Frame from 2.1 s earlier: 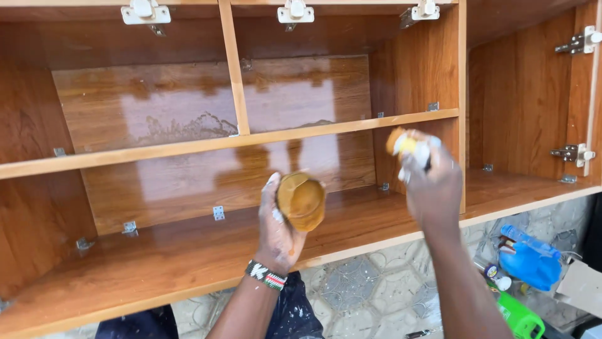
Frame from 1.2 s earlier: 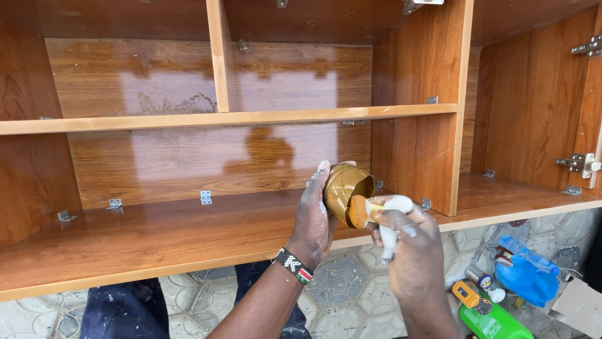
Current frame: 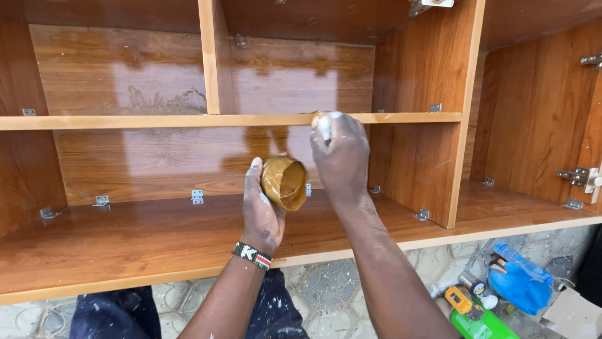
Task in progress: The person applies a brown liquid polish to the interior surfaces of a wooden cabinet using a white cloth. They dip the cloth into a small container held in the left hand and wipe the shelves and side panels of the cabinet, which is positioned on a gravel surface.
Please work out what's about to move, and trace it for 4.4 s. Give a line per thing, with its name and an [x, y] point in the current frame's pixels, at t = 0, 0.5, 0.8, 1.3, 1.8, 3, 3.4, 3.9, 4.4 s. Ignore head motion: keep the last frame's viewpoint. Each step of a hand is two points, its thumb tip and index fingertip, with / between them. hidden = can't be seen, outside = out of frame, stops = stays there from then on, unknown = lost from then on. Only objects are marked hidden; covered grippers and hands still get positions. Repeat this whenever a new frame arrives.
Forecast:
small cut plastic polish container: [284, 183] [277, 184] [274, 185] [284, 197] [295, 187] [354, 213] [385, 227] [401, 246] [336, 296]
white cloth applicator with stained tip: [324, 123] [218, 132] [470, 111] [271, 109] [484, 131] [373, 230] [417, 261] [419, 282] [358, 334]
left hand: [262, 162]/[275, 156] [232, 161]/[252, 158] [251, 166]/[275, 163] [276, 167]/[293, 167] [275, 163]/[305, 161] [336, 187]/[364, 188] [369, 196]/[391, 198] [391, 215]/[409, 217] [328, 255]/[352, 261]
right hand: [325, 118]/[339, 120] [230, 134]/[246, 126] [452, 113]/[449, 113] [281, 128]/[279, 110] [480, 133]/[487, 130] [368, 229]/[374, 218] [415, 260]/[413, 246] [419, 274]/[413, 265] [354, 323]/[344, 316]

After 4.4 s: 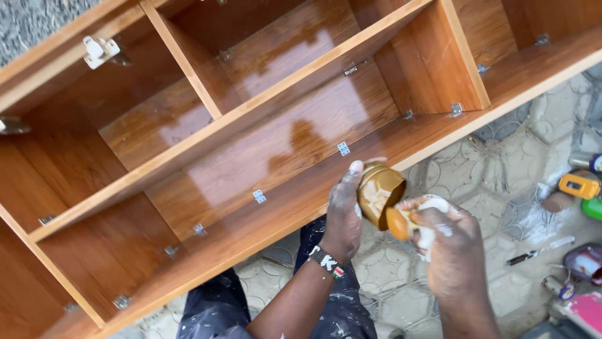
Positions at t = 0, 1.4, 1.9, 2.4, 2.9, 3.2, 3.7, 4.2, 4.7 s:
small cut plastic polish container: [381, 195] [220, 239] [275, 224] [290, 215] [395, 208] [398, 206] [390, 190] [377, 186] [347, 158]
white cloth applicator with stained tip: [419, 219] [260, 254] [296, 223] [303, 235] [441, 242] [422, 222] [431, 216] [445, 210] [403, 172]
left hand: [357, 164]/[385, 161] [195, 209]/[231, 206] [254, 201]/[279, 200] [263, 189]/[296, 174] [372, 175]/[406, 178] [379, 173]/[409, 177] [370, 154]/[396, 159] [360, 156]/[382, 159] [327, 136]/[345, 131]
right hand: [410, 212]/[400, 211] [258, 257]/[260, 251] [306, 230]/[305, 227] [318, 228]/[318, 207] [434, 242]/[446, 225] [415, 220]/[424, 204] [428, 214]/[428, 200] [455, 205]/[438, 194] [400, 175]/[408, 170]

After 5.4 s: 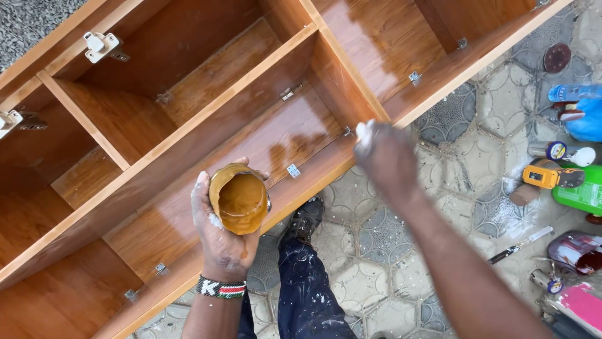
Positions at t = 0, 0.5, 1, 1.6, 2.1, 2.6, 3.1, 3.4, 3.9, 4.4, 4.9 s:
small cut plastic polish container: [239, 199] [244, 202] [268, 186] [291, 187] [425, 184] [432, 180] [416, 161] [408, 158] [331, 144] [309, 128] [336, 117]
white cloth applicator with stained tip: [364, 134] [332, 175] [290, 214] [308, 235] [461, 197] [460, 190] [445, 198] [435, 187] [422, 109] [384, 143] [457, 86]
left hand: [205, 176]/[242, 165] [210, 180]/[253, 168] [228, 162]/[269, 150] [260, 159]/[302, 151] [399, 154]/[428, 154] [409, 149]/[436, 152] [392, 132]/[415, 133] [385, 132]/[408, 134] [305, 121]/[327, 117] [281, 104]/[310, 101] [311, 87]/[342, 91]
right hand: [354, 148]/[365, 148] [336, 187]/[330, 188] [303, 213]/[306, 209] [303, 243]/[304, 235] [460, 210]/[463, 183] [458, 196]/[456, 179] [446, 195]/[432, 187] [436, 183]/[426, 180] [410, 120]/[415, 120] [380, 151]/[389, 134] [446, 99]/[451, 93]

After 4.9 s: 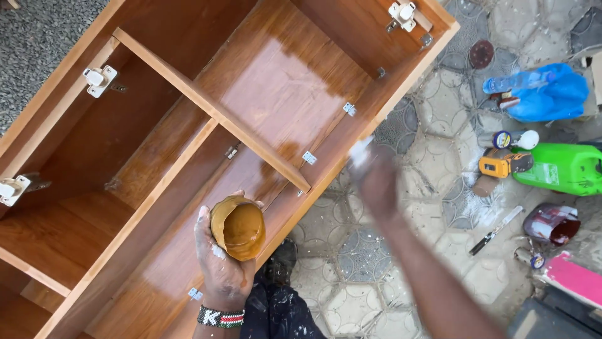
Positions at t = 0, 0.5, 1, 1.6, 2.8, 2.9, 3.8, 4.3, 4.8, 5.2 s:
small cut plastic polish container: [238, 227] [250, 228] [341, 201] [463, 154] [463, 134] [462, 134] [345, 160] [296, 157] [318, 146] [352, 130]
white cloth applicator with stained tip: [360, 151] [362, 150] [417, 231] [492, 151] [506, 144] [502, 153] [417, 95] [441, 62] [368, 132] [388, 115]
left hand: [205, 210]/[241, 197] [217, 208]/[256, 197] [313, 175]/[338, 173] [435, 131]/[453, 132] [433, 118]/[448, 114] [433, 119]/[446, 113] [312, 149]/[327, 137] [259, 147]/[279, 134] [280, 131]/[311, 115] [315, 111]/[347, 99]
right hand: [353, 165]/[357, 157] [361, 174]/[356, 171] [409, 235]/[420, 220] [506, 162]/[490, 140] [498, 144]/[487, 142] [499, 147]/[486, 149] [407, 109]/[411, 97] [429, 75]/[438, 72] [376, 135]/[373, 129] [393, 112]/[391, 107]

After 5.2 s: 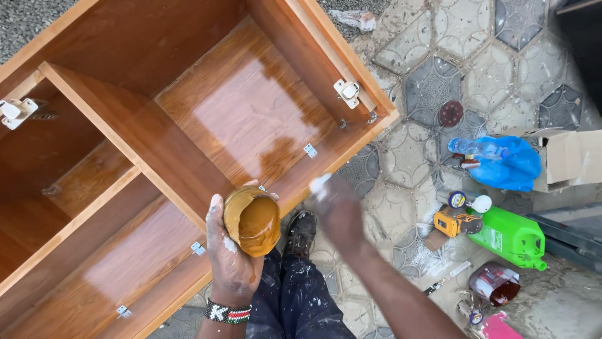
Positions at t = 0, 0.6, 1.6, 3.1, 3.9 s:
small cut plastic polish container: [252, 220] [290, 213] [340, 198] [297, 171] [275, 176]
white cloth applicator with stained tip: [320, 185] [331, 193] [375, 209] [403, 106] [303, 200]
left hand: [214, 199]/[256, 185] [261, 189]/[292, 182] [316, 171]/[338, 169] [270, 148]/[293, 141] [243, 148]/[279, 143]
right hand: [324, 183]/[324, 177] [330, 197]/[330, 200] [367, 211]/[364, 203] [391, 110]/[399, 113] [299, 193]/[304, 192]

